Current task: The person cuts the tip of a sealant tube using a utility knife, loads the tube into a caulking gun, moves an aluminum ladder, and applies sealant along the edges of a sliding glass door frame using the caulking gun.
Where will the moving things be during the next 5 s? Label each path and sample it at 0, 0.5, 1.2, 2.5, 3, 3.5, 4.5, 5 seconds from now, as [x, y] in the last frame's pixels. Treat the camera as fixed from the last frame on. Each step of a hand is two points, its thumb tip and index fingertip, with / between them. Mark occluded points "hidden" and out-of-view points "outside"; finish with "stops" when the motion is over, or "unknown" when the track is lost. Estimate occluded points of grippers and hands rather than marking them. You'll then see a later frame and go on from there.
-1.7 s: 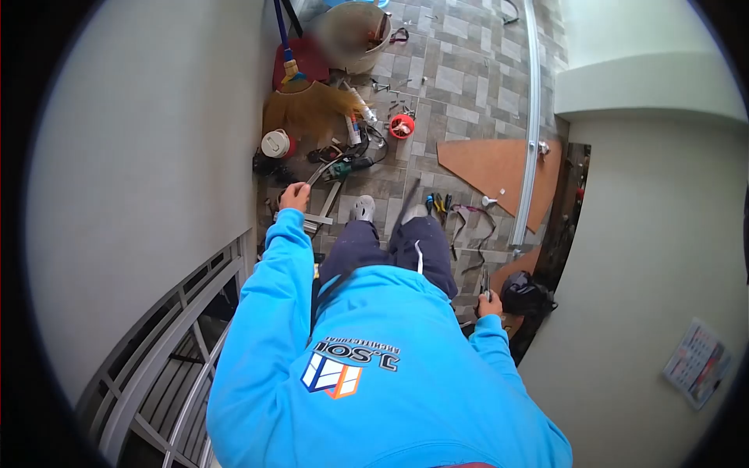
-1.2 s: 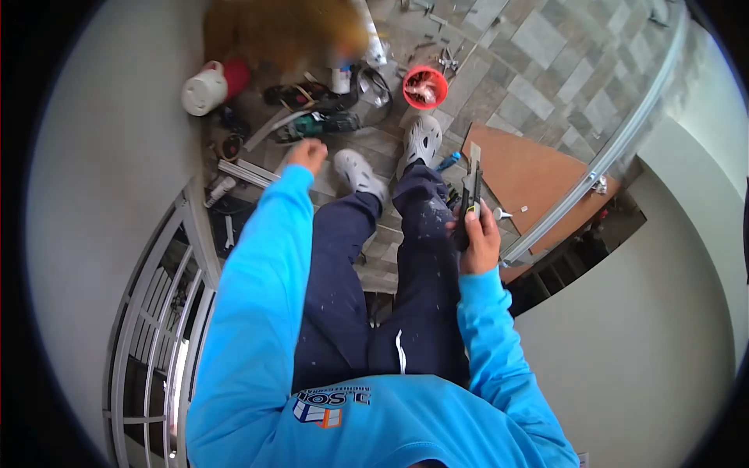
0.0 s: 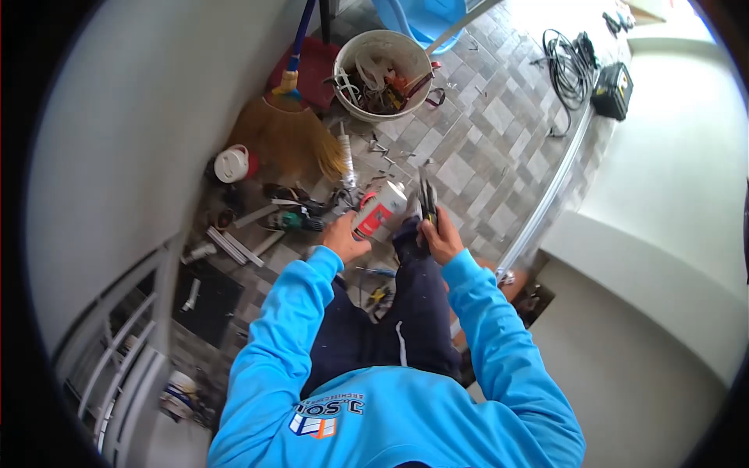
black utility knife: [427, 199] [409, 105] [396, 117] [395, 116] [397, 118] [396, 119] [400, 108] [385, 154]
white sealant tube with red and blue label: [374, 215] [366, 129] [372, 139] [374, 138] [371, 139] [370, 139] [358, 155] [349, 242]
left hand: [367, 241]/[357, 218] [365, 146]/[352, 141] [376, 157]/[362, 153] [378, 157]/[367, 152] [375, 158]/[366, 153] [373, 160]/[365, 154] [366, 162]/[354, 154] [362, 252]/[349, 245]
right hand: [422, 223]/[425, 207] [418, 115]/[419, 106] [405, 125]/[400, 113] [406, 123]/[405, 113] [407, 126]/[411, 118] [407, 127]/[410, 118] [407, 124]/[414, 120] [383, 165]/[388, 155]

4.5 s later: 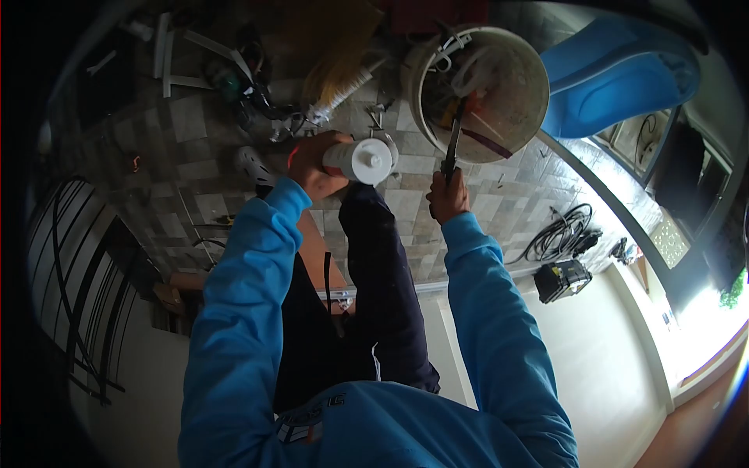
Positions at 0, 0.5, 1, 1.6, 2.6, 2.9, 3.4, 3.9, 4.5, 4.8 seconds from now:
black utility knife: [452, 150] [376, 147] [345, 120] [317, 132] hidden hidden hidden hidden hidden hidden
white sealant tube with red and blue label: [353, 160] [247, 203] [199, 232] [181, 275] [129, 343] [57, 315] hidden hidden hidden hidden
left hand: [350, 172]/[352, 148] [247, 226]/[243, 203] [200, 252]/[193, 234] [182, 287]/[178, 276] [124, 341]/[132, 341] [57, 319]/[60, 317] unknown
right hand: [435, 174]/[444, 176] [362, 154]/[377, 150] [339, 135]/[348, 124] [314, 145]/[317, 125] unknown

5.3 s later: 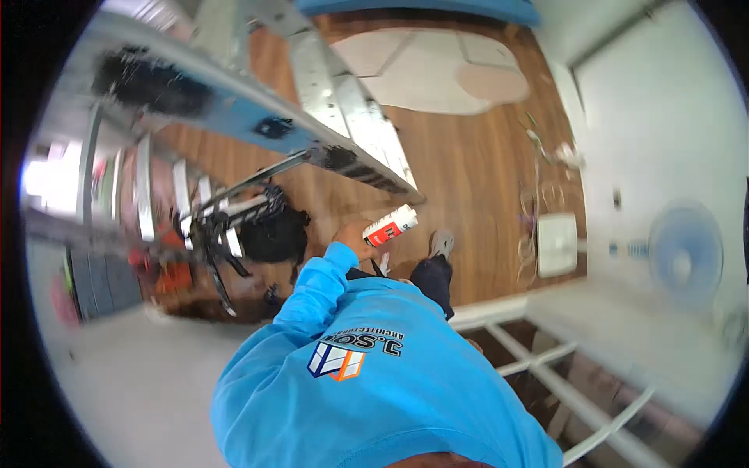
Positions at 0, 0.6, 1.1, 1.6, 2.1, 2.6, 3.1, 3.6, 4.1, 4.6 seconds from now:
white sealant tube with red and blue label: [385, 229] [348, 322] [345, 370] [373, 365] [379, 384] [457, 338] [453, 270] [483, 274] [360, 411] [422, 467]
white sealant tube with red and blue label: hidden hidden hidden hidden [306, 394] [270, 407] [211, 357] [209, 336] [253, 412] [335, 435]
black caulking gun: [228, 222] [228, 222] [216, 219] [251, 266] [334, 277] [309, 350] [249, 334] [247, 329] [293, 281] [379, 291]
white plastic nozzle: hidden hidden hidden hidden [296, 463] [251, 446] [188, 382] [190, 361] outside outside
left hand: [377, 252]/[375, 227] [375, 325]/[355, 332] [367, 364]/[355, 372] [390, 347]/[384, 357] [382, 389]/[356, 372] [532, 309]/[430, 328] [541, 257]/[413, 269] [554, 257]/[483, 250] [378, 404]/[306, 409] [450, 462]/outside
right hand: [462, 341]/[460, 338] [316, 268]/[302, 249] [204, 251]/[216, 227] [246, 285]/[258, 284] [432, 257]/[371, 266] [388, 325]/[360, 329] [359, 277]/[342, 278] [283, 306]/[251, 293] [369, 276]/[320, 277] [412, 268]/[367, 285]

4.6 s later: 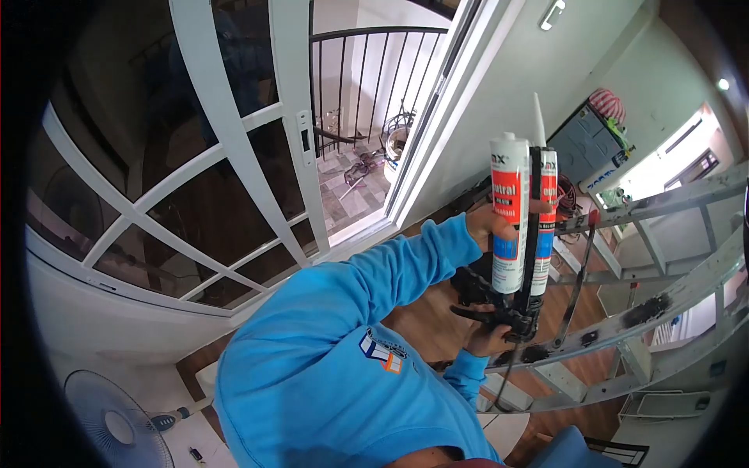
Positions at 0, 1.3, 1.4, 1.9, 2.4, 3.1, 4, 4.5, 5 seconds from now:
white sealant tube with red and blue label: [508, 215] [405, 305] [395, 334] outside outside outside outside outside hidden
white sealant tube with red and blue label: [543, 222] [411, 250] [399, 281] [284, 421] outside outside outside outside outside
black caulking gun: [522, 307] [408, 263] [395, 293] outside outside outside outside outside hidden
white plastic nozzle: [538, 119] [417, 208] [404, 235] [236, 389] outside outside outside outside hidden
left hand: [510, 232]/[548, 205] [403, 343]/[420, 296] [403, 365]/[414, 315] outside/[311, 462] outside outside outside outside outside
right hand: [510, 329]/[513, 304] [419, 299]/[420, 267] [421, 301]/[421, 268] [318, 443]/[305, 424] outside outside outside outside outside

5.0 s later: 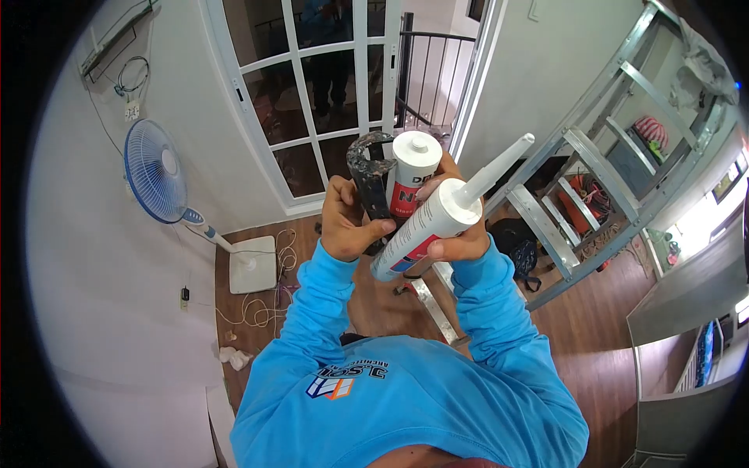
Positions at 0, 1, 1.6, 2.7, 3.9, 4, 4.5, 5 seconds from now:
white sealant tube with red and blue label: [410, 179] [391, 183] [258, 226] [395, 258] [395, 255] stops
white sealant tube with red and blue label: [426, 229] [426, 250] [485, 241] [412, 206] [402, 206] [402, 210] [405, 209] [408, 207]
black caulking gun: [372, 197] [385, 195] [339, 251] [392, 266] stops
white plastic nozzle: [497, 167] [480, 159] [552, 253] [433, 179] [413, 161] [416, 165] [419, 167] [431, 161]
left hand: [391, 221]/[359, 200] [414, 204]/[383, 152] [212, 211]/[215, 184] [397, 280]/[411, 224] [398, 285]/[409, 245] [397, 284]/[408, 245] [402, 280]/[415, 243] [404, 279]/[413, 240]
right hand: [433, 257]/[420, 197] [441, 261]/[408, 189] [512, 247]/[518, 232] [413, 230]/[416, 179] [408, 187]/[402, 155] [411, 188]/[403, 155] [419, 187]/[413, 152] [425, 177]/[418, 150]

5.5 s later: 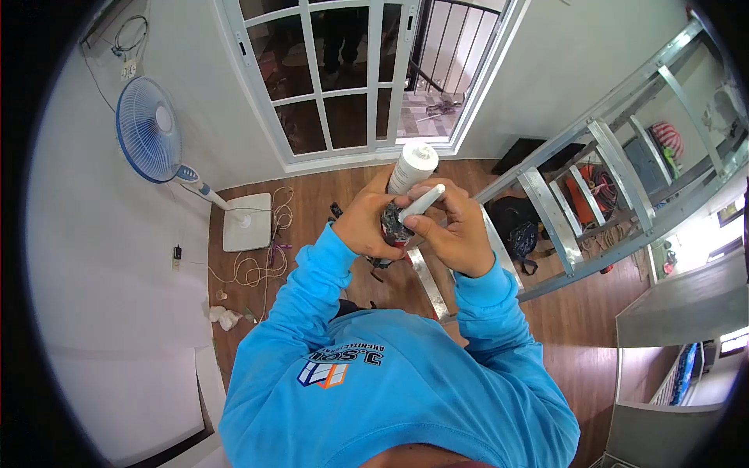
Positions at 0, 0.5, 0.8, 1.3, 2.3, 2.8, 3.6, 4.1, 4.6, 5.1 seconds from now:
white sealant tube with red and blue label: [396, 226] [396, 231] [393, 227] [388, 231] [325, 174] [270, 158] [246, 186] [234, 158] [247, 131] [234, 180]
white sealant tube with red and blue label: [411, 168] [407, 174] [398, 173] [390, 179] [321, 133] [295, 124] [325, 178] stops
black caulking gun: [389, 236] [385, 246] [384, 244] [378, 249] [321, 177] [267, 159] [256, 184] [250, 159] [267, 130] [252, 178]
white plastic nozzle: [423, 202] [416, 204] [408, 198] [405, 200] [330, 168] [271, 158] [218, 181] [209, 156] [215, 130] [208, 182]
left hand: [402, 251]/[423, 206] [404, 253]/[422, 204] [400, 252]/[418, 200] [397, 254]/[409, 206] [328, 187]/[332, 160] [276, 159]/[274, 150] [245, 185]/[231, 185] [238, 152]/[222, 154] [247, 127]/[231, 130] [235, 176]/[218, 177]
right hand: [410, 223]/[414, 199] [396, 226]/[406, 201] [398, 216]/[408, 197] [392, 220]/[396, 200] [332, 160]/[330, 136] [306, 127]/[307, 124] [362, 162]/[364, 168] [407, 63]/[413, 63] [363, 67]/[365, 68] [309, 77]/[309, 78]

